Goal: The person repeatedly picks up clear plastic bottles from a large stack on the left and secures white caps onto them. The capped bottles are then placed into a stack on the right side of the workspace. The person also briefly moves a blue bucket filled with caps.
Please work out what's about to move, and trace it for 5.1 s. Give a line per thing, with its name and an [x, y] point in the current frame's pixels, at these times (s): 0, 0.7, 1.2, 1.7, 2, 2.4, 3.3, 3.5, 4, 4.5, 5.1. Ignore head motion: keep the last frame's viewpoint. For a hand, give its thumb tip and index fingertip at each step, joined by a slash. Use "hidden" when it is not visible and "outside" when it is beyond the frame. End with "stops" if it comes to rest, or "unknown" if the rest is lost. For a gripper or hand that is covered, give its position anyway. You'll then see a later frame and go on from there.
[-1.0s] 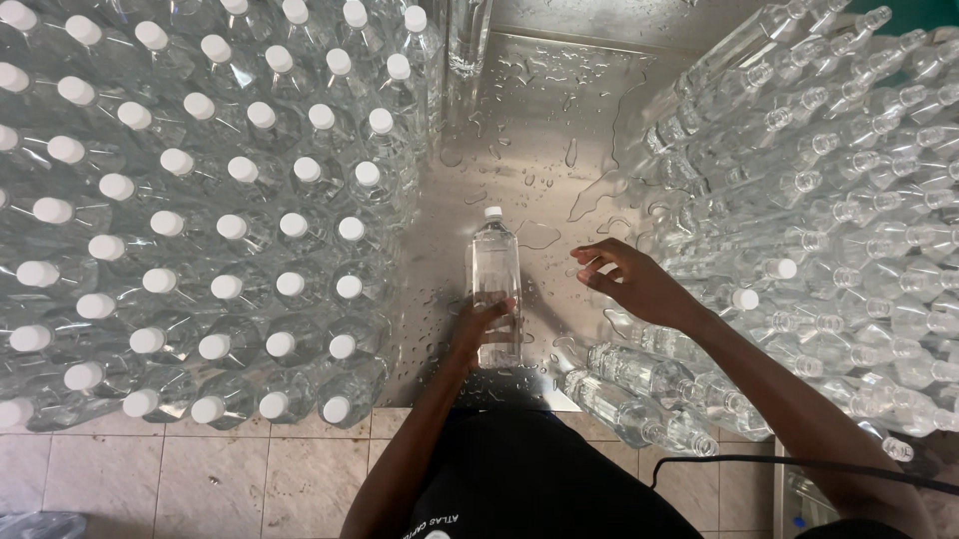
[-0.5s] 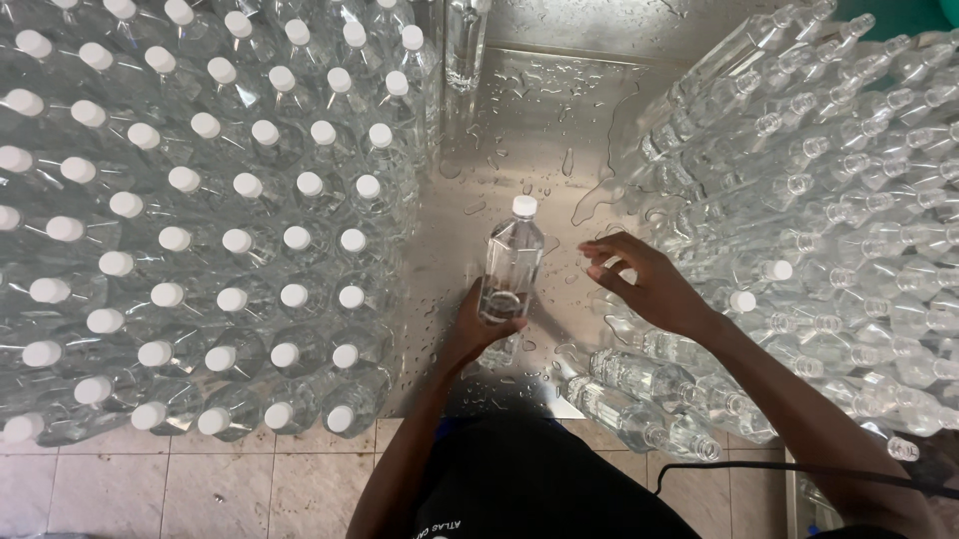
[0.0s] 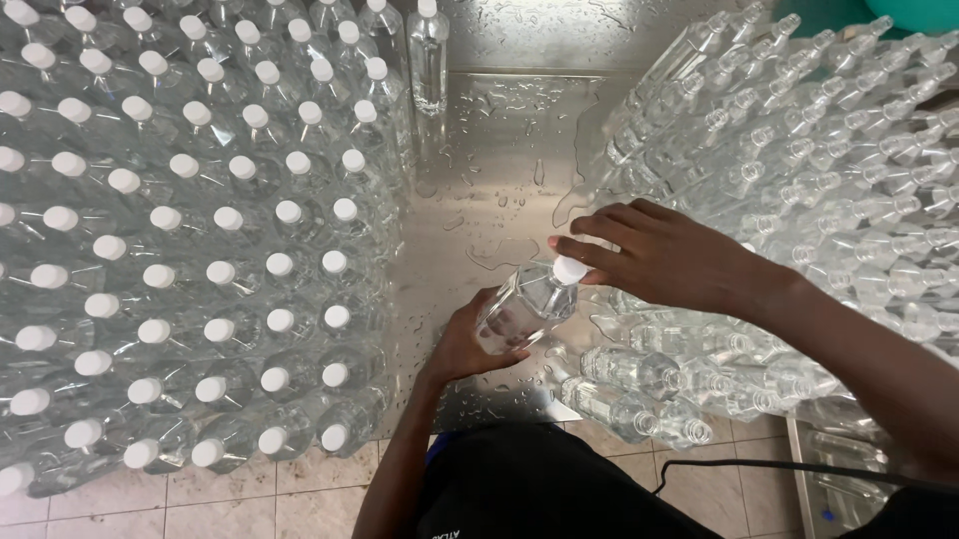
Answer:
clear plastic bottle with white cap: [524, 307] [541, 325] [542, 319] [549, 348] [555, 309] [533, 303] [534, 359] [552, 309] [484, 223] [420, 92] [411, 83]
left hand: [526, 358]/[508, 296] [529, 379]/[517, 319] [532, 368]/[513, 305] [535, 405]/[531, 341] [520, 354]/[515, 293] [526, 348]/[502, 282] [513, 416]/[540, 377] [538, 361]/[517, 310] [508, 274]/[459, 227] [493, 326]/[464, 285] [497, 350]/[474, 312]
right hand: [586, 276]/[563, 247] [593, 290]/[631, 300] [598, 281]/[616, 288] [609, 325]/[616, 310] [614, 275]/[641, 304] [602, 281]/[597, 235] [594, 296]/[617, 300] [596, 251]/[609, 254] [499, 170]/[505, 172] [416, 50]/[430, 55] [424, 114]/[464, 44]

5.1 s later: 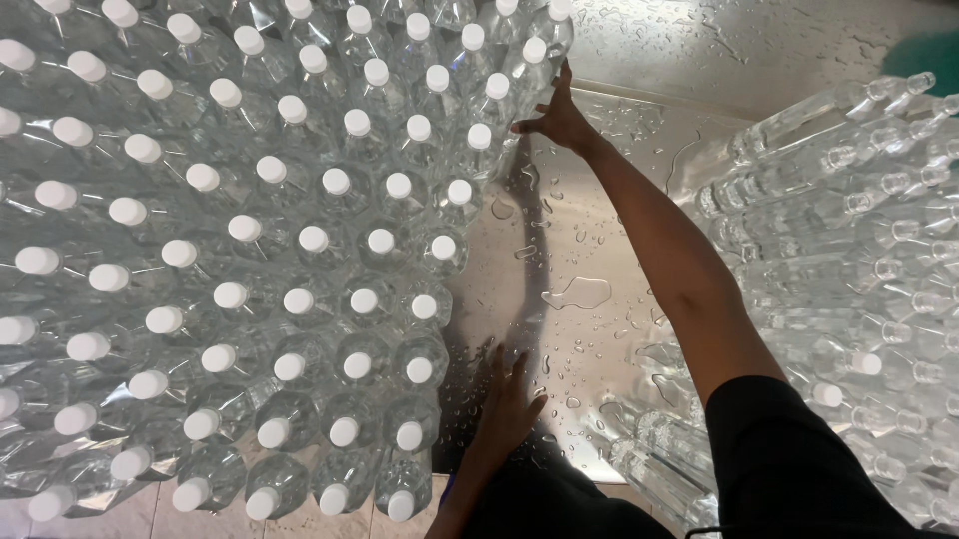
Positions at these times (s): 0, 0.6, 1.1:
left hand: [545, 398]/[526, 352] [558, 416]/[549, 373] [601, 476]/[621, 420]
right hand: [510, 128]/[567, 57] [630, 205]/[627, 158] outside

